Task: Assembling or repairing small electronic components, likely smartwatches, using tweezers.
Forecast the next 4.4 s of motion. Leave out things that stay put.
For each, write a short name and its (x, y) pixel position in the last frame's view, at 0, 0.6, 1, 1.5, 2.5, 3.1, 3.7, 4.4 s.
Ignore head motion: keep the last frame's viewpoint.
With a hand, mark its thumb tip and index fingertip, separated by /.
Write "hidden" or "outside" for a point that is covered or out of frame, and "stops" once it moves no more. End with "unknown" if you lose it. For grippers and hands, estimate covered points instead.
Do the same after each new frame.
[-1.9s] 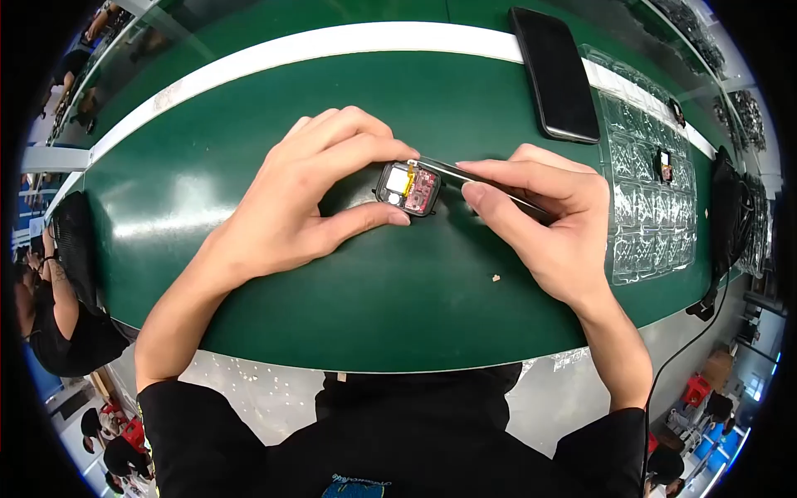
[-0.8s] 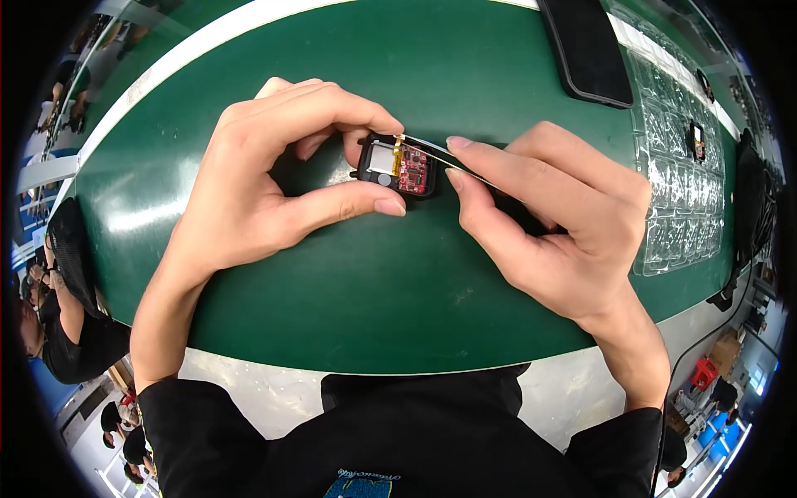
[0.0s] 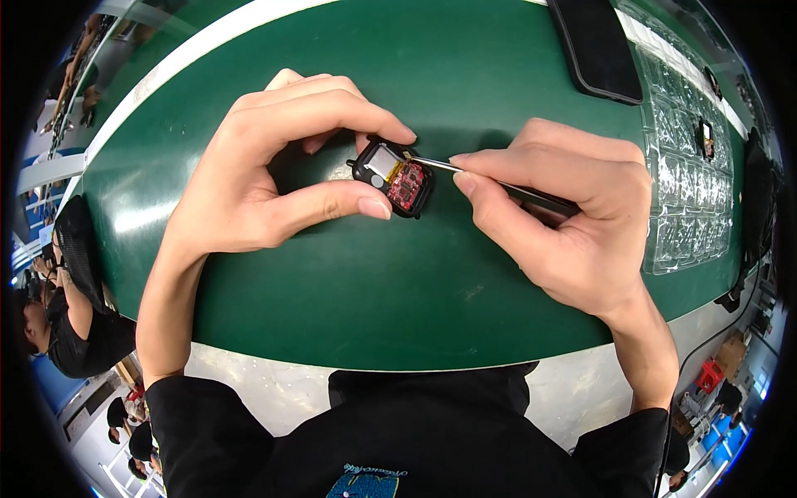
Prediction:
metal tweezers: (496, 183) (495, 186) (494, 188) (496, 152) (562, 207) (736, 138) (652, 52) (454, 135)
open smartwatch case with red circuit board: (392, 179) (397, 179) (394, 176) (400, 173) (516, 211) (721, 119) stops
open smartwatch case with red circuit board: hidden hidden hidden hidden (83, 107) (109, 93) (211, 189) (258, 162)
left hand: (380, 242)/(388, 139) (382, 236)/(388, 148) (382, 232)/(390, 147) (392, 219)/(413, 141) (204, 38)/(195, 14) (114, 81)/(104, 77) (315, 169)/(331, 81) (334, 183)/(339, 112)
right hand: (479, 179)/(465, 160) (476, 183)/(462, 164) (476, 185)/(462, 166) (486, 158)/(489, 137) (514, 249)/(547, 192) (720, 127)/(724, 136) (660, 81)/(634, 46) (431, 141)/(419, 116)

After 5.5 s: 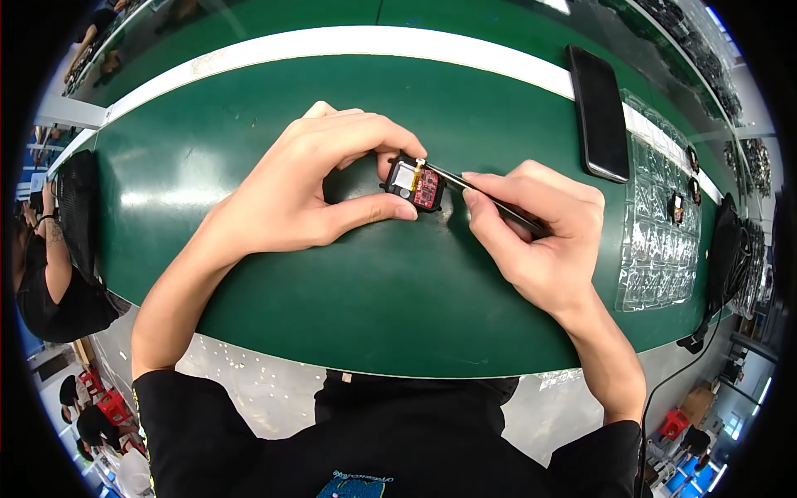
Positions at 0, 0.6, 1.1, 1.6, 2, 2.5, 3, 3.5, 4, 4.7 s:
metal tweezers: (483, 198) (477, 197) (479, 199) (479, 203) (477, 204) (476, 206) (477, 210) (474, 212) (483, 200) (455, 191)
open smartwatch case with red circuit board: (415, 183) (405, 187) (405, 191) (404, 193) (402, 196) (401, 196) (400, 198) (402, 195) (401, 198) (424, 204)
left hand: (397, 219)/(419, 158) (378, 225)/(406, 164) (376, 223)/(406, 167) (377, 225)/(408, 170) (378, 223)/(407, 178) (377, 221)/(403, 181) (377, 223)/(405, 180) (391, 214)/(404, 181) (381, 228)/(412, 177) (389, 224)/(438, 157)
right hand: (476, 198)/(474, 181) (469, 200)/(460, 180) (469, 200)/(460, 183) (469, 205)/(459, 189) (467, 206)/(458, 187) (465, 207)/(454, 188) (468, 208)/(458, 189) (464, 209)/(452, 192) (475, 203)/(472, 186) (421, 224)/(442, 174)

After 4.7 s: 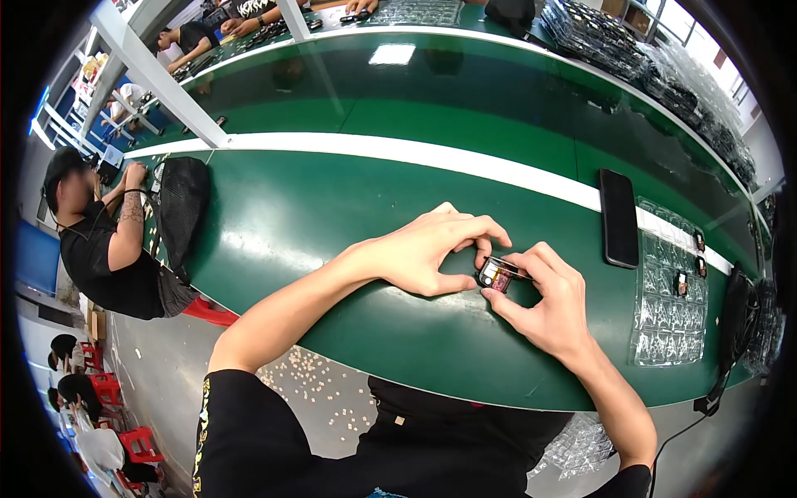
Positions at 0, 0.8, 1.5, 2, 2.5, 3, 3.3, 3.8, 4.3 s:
metal tweezers: (513, 270) (706, 294) (560, 288) (520, 280) (533, 256) (532, 252) (532, 262) (526, 277) (525, 274)
open smartwatch case with red circuit board: (496, 275) (700, 287) stops
open smartwatch case with red circuit board: (220, 121) (220, 121) (220, 121) (268, 112) (338, 106) (489, 232) (482, 233) (485, 262) (488, 259)
left hand: (468, 290)/(505, 247) (450, 281)/(478, 255) (454, 205)/(455, 191) (254, 118)/(246, 111) (351, 119)/(349, 96) (465, 257)/(496, 205) (455, 259)/(476, 221) (466, 291)/(487, 253) (468, 287)/(486, 244)
right hand: (489, 292)/(506, 259) (695, 288)/(703, 297) (547, 294)/(559, 291) (508, 277)/(527, 279) (524, 259)/(532, 257) (526, 255)/(526, 242) (523, 263)/(522, 250) (519, 277)/(519, 274) (519, 271)/(516, 261)

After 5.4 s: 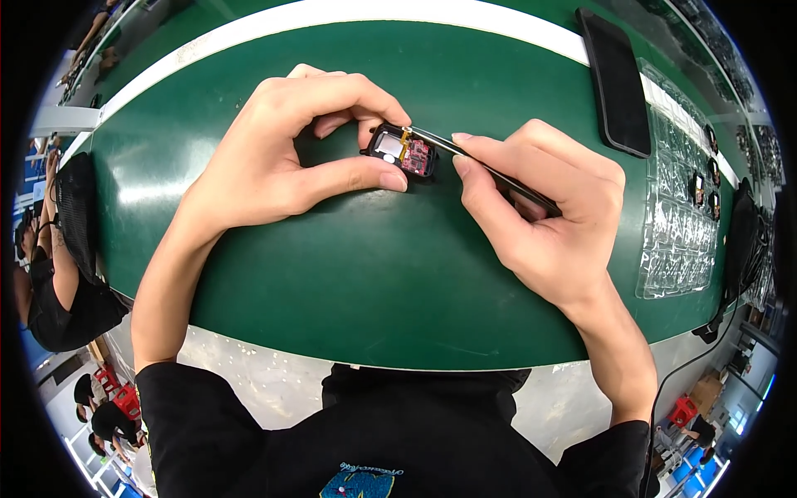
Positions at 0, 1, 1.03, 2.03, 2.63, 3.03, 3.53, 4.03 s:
metal tweezers: (483, 168) (478, 174) (478, 174) (471, 186) (472, 185) (480, 189) (461, 151) (567, 217)
open smartwatch case with red circuit board: (402, 152) (391, 163) (391, 163) (389, 168) (390, 167) (392, 170) (385, 166) (539, 213)
left hand: (380, 190)/(399, 122) (372, 210)/(397, 137) (373, 210)/(398, 138) (375, 203)/(397, 151) (376, 199)/(396, 145) (373, 207)/(397, 147) (365, 207)/(413, 120) (331, 76)/(342, 48)
right hand: (473, 164)/(461, 140) (465, 175)/(454, 156) (465, 176)/(454, 156) (464, 189)/(457, 171) (460, 186)/(453, 170) (470, 186)/(468, 172) (432, 186)/(446, 139) (519, 235)/(554, 183)

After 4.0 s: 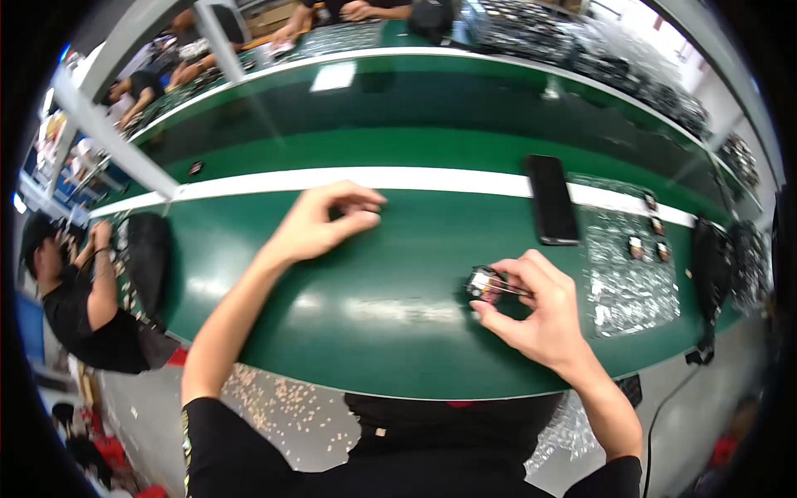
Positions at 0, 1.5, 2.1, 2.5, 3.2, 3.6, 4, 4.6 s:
metal tweezers: (508, 289) (471, 259) (467, 282) (464, 285) (453, 281) (462, 285) stops
open smartwatch case with red circuit board: (484, 285) (662, 273) stops
open smartwatch case with red circuit board: (196, 168) (196, 168) (423, 293) (423, 292) (422, 284) (416, 287) stops
left hand: (373, 222)/(378, 204) (414, 300)/(434, 233) (412, 309)/(425, 267) (410, 306)/(423, 266) (410, 301)/(418, 263) (404, 309)/(416, 266) (401, 311)/(414, 271) (404, 311)/(417, 276)
right hand: (483, 305)/(496, 271) (464, 265)/(455, 248) (463, 285)/(454, 274) (460, 286)/(453, 277) (456, 287)/(452, 271) (455, 286)/(448, 271) (456, 289)/(449, 277) (456, 290)/(448, 279)

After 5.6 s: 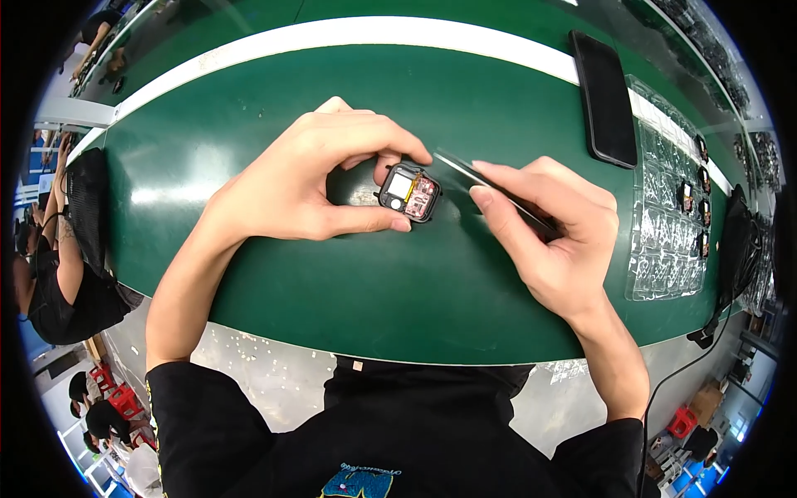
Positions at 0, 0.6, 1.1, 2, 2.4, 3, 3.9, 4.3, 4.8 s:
metal tweezers: (493, 188) (468, 195) (666, 238) (705, 278) (638, 168) (498, 151) (483, 188) (488, 190) (481, 187)
open smartwatch case with red circuit board: (410, 193) (442, 196) (659, 220) (702, 280) stops
open smartwatch case with red circuit board: (118, 85) (118, 85) (129, 78) (141, 71) (288, 35) (423, 157) (415, 176) (415, 174) (407, 177)
left hand: (397, 228)/(422, 168) (387, 214)/(436, 151) (148, 73)/(140, 63) (144, 66)/(136, 65) (287, 59)/(293, 9) (402, 195)/(425, 126) (392, 216)/(418, 150) (391, 209)/(417, 143) (382, 208)/(411, 147)
right hand: (488, 197)/(482, 179) (443, 225)/(452, 172) (639, 231)/(660, 207) (701, 265)/(704, 265) (613, 164)/(617, 141) (490, 153)/(480, 134) (476, 187)/(467, 173) (479, 189)/(470, 166) (473, 191)/(463, 170)

